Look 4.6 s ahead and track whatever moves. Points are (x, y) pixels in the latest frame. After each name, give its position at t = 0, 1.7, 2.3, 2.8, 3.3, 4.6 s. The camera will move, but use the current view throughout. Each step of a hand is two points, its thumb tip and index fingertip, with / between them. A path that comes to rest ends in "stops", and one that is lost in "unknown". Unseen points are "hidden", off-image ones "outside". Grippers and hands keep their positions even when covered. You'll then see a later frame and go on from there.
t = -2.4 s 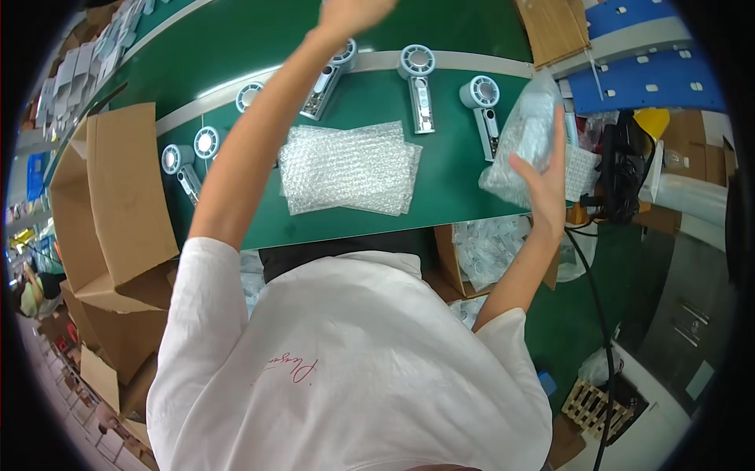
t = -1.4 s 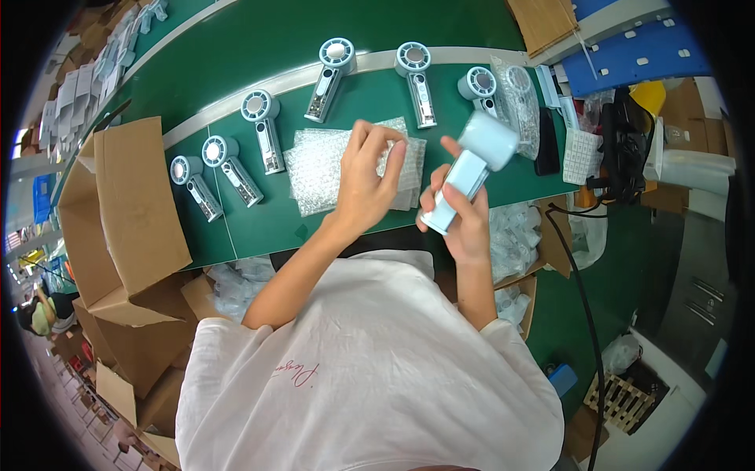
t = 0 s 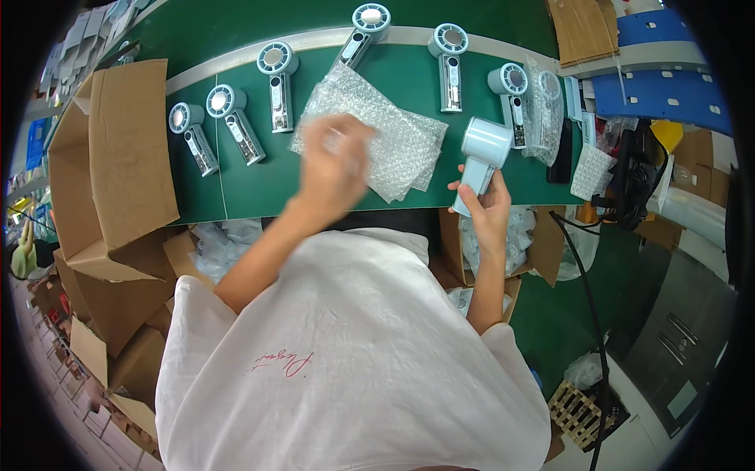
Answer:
light blue handheld fan: (480, 162) (437, 172) (407, 160) (515, 157) (557, 169) (496, 102)
light blue handheld fan: (512, 100) (512, 100) (512, 100) (512, 100) (512, 100) (491, 167)
bubble wrap bag: (354, 127) (349, 128) (351, 126) (490, 100) (557, 163) (496, 103)
bubble wrap bag: (413, 147) (413, 147) (413, 147) (413, 147) (413, 147) (368, 136)
left hand: (360, 144)/(368, 124) (388, 161)/(383, 161) (383, 137)/(376, 145) (524, 138)/(511, 139) (578, 195)/(583, 191) (413, 159)/(414, 132)
right hand: (459, 184)/(472, 158) (430, 198)/(448, 169) (418, 184)/(426, 161) (555, 166)/(515, 132) (559, 208)/(562, 178) (460, 197)/(474, 168)

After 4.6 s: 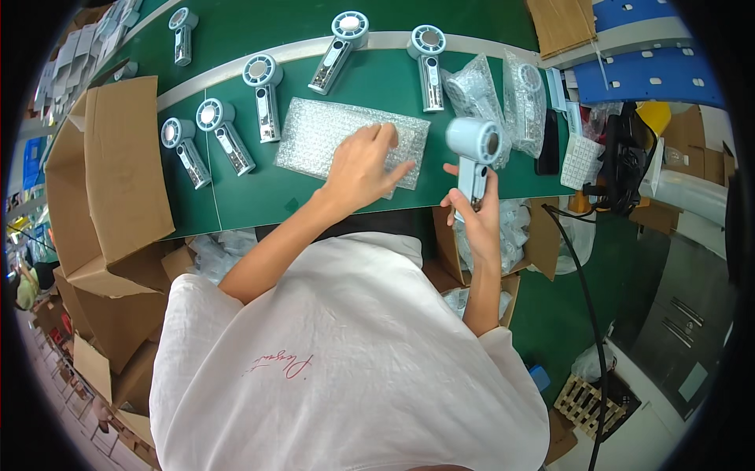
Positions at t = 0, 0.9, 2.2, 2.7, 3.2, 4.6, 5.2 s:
light blue handheld fan: (474, 162) (471, 163) (373, 154) (526, 121) (510, 119) (507, 98) (507, 98)
light blue handheld fan: (182, 34) (182, 34) (182, 34) (182, 34) (182, 34) (471, 185) (467, 177)
bubble wrap bag: (352, 141) (316, 138) (299, 132) (515, 125) (508, 122) (507, 100) (507, 100)
bubble wrap bag: hidden (389, 139) (389, 139) (389, 139) (389, 139) (364, 191) (355, 140)
left hand: (399, 162)/(398, 135) (263, 126)/(267, 116) (370, 155)/(374, 151) (526, 88)/(524, 87) outside (388, 146)/(391, 133) (385, 178)/(391, 158)
right hand: (447, 196)/(460, 166) (461, 191)/(470, 166) (399, 177)/(396, 140) (562, 190)/(516, 146) (505, 132)/(513, 91) (452, 212)/(456, 162) (451, 202)/(454, 181)

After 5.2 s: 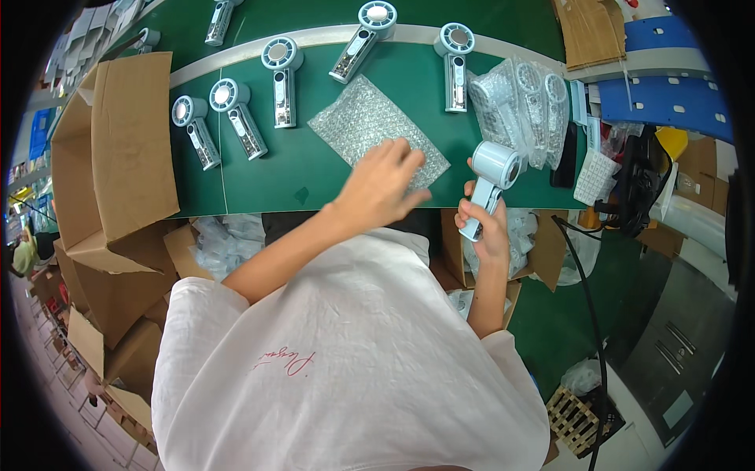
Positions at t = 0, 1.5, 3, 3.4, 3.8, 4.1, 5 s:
light blue handheld fan in bubble wrap: (553, 115) (553, 115) (553, 115) (553, 115) (561, 102) (586, 126) hidden
light blue handheld fan: (495, 108) (495, 108) (495, 108) (495, 108) (516, 99) (573, 156) hidden
light blue handheld fan: (531, 111) (531, 111) (531, 111) (531, 111) (545, 100) (587, 146) hidden
light blue handheld fan: (490, 185) (414, 192) (485, 171) (484, 153) (487, 153) (512, 140) hidden
bubble wrap bag: (495, 108) (495, 108) (495, 108) (495, 108) (517, 100) hidden hidden
bubble wrap bag: (531, 113) (531, 113) (531, 113) (531, 113) (548, 102) hidden hidden
bubble wrap bag: (375, 133) (357, 129) (457, 162) (465, 144) (466, 141) (503, 139) hidden
bunch of bubble-wrapped fans: hidden hidden (518, 126) (504, 116) (499, 112) (530, 125) (270, 263)
left hand: (400, 174)/(409, 154) (383, 161)/(386, 157) (519, 137)/(536, 127) (533, 147)/(552, 138) (540, 140)/(542, 130) (595, 82)/(557, 94) (305, 292)/(298, 266)
right hand: (464, 205)/(469, 184) (418, 218)/(426, 185) (530, 139)/(537, 135) (542, 160)/(546, 153) (557, 160)/(567, 151) (494, 166)/(519, 150) (325, 298)/(323, 302)

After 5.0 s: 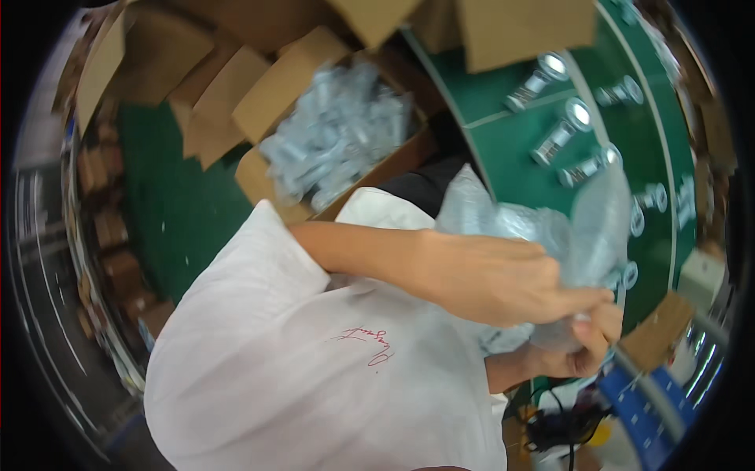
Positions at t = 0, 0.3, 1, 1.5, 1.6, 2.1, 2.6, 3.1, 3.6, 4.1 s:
light blue handheld fan: hidden hidden hidden (649, 234) (649, 235) (604, 329) (612, 330) stops
light blue handheld fan: (621, 92) (621, 92) (621, 92) (621, 92) (621, 92) (621, 92) (621, 92) (650, 171) (681, 276) (616, 320)
bunch of bubble-wrapped fans: (543, 247) (281, 182) (303, 253) hidden hidden hidden hidden hidden hidden hidden
left hand: (529, 292)/(574, 289) (279, 196)/(278, 185) (301, 248)/(298, 243) (419, 150)/(420, 149) (569, 140)/(577, 131) outside outside outside outside unknown
right hand: (560, 323)/(562, 325) (342, 174)/(326, 160) (620, 215)/(623, 205) (645, 222)/(662, 243) (644, 228)/(660, 245) (600, 322)/(612, 334) (658, 231)/(669, 239) (635, 165)/(654, 186) (660, 270)/(668, 285) (599, 315)/(611, 328)

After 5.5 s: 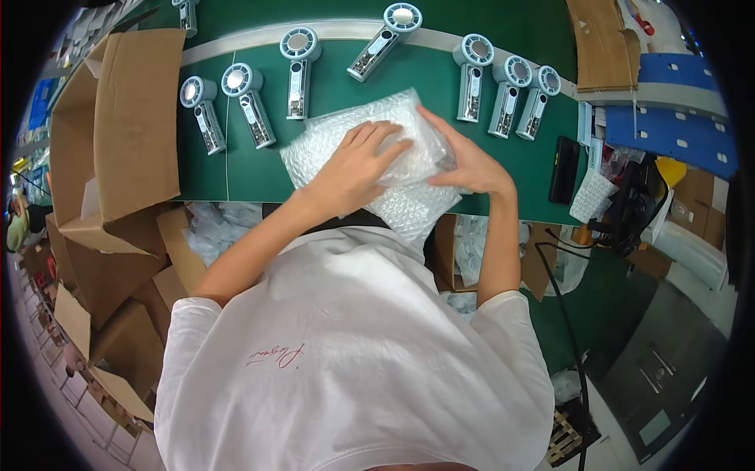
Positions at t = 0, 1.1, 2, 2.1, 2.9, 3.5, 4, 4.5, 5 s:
light blue handheld fan: (472, 74) (501, 70) (456, 171) (456, 171) (445, 182) (520, 198) (557, 194) (603, 213) (563, 193)
stack of bubble wrap bags: (372, 159) (371, 143) stops
bubble wrap bag: hidden (316, 175) (334, 146) (334, 146) (355, 151) (512, 107) (580, 125) (591, 209) (558, 174)
left hand: (388, 183)/(407, 143) (286, 157)/(292, 162) (395, 180)/(391, 175) (397, 177)/(392, 172) (434, 148)/(426, 150) (539, 169)/(535, 170) (572, 191)/(564, 190) (635, 175)/(614, 175) (566, 247)/(568, 235)
right hand: (433, 173)/(424, 113) (493, 92)/(522, 72) (450, 199)/(465, 167) (449, 200)/(464, 168) (459, 215)/(455, 179) (534, 192)/(540, 163) (564, 206)/(550, 178) (614, 268)/(601, 234) (556, 224)/(571, 183)

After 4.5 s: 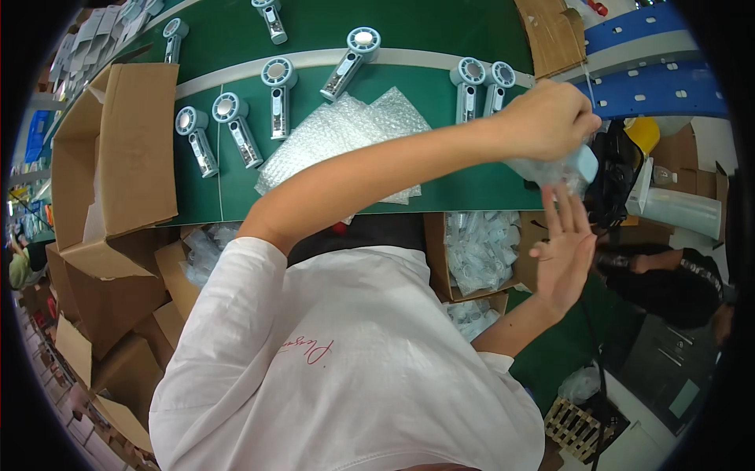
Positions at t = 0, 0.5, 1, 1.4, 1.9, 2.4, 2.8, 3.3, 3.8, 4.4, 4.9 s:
light blue handheld fan: (560, 162) (522, 157) (521, 126) (516, 130) (516, 130) (516, 130) (516, 130) (516, 130) (516, 130) (516, 130) hidden
light blue handheld fan: (270, 16) (270, 16) (296, 9) (282, 2) (329, 134) (428, 170) (383, 146) (387, 121) (425, 131) (390, 154) (554, 144)
bubble wrap bag: (549, 162) (513, 143) (516, 129) (514, 133) (514, 133) (514, 133) (514, 133) (514, 133) (514, 133) (514, 133) hidden
bubble wrap bag: (316, 139) (316, 139) (316, 139) (316, 139) (311, 152) (307, 162) (308, 166) (316, 167) (318, 151) (332, 132) (510, 144)
left hand: (588, 126)/(570, 134) (540, 213)/(539, 202) (307, 20)/(286, 20) (289, 28)/(285, 17) (350, 188)/(333, 139) (366, 144)/(348, 137) (355, 157)/(343, 150) (368, 173)/(365, 157) (378, 162)/(373, 157) (382, 138)/(383, 134) (552, 108)/(547, 107)
right hand: (594, 223)/(572, 194) (528, 197)/(537, 159) (511, 148)/(533, 129) (524, 173)/(552, 164) (517, 170)/(540, 155) (417, 197)/(423, 168) (382, 179)/(388, 148) (392, 148)/(402, 117) (419, 164)/(439, 135) (415, 170)/(412, 129) (574, 191)/(541, 155)

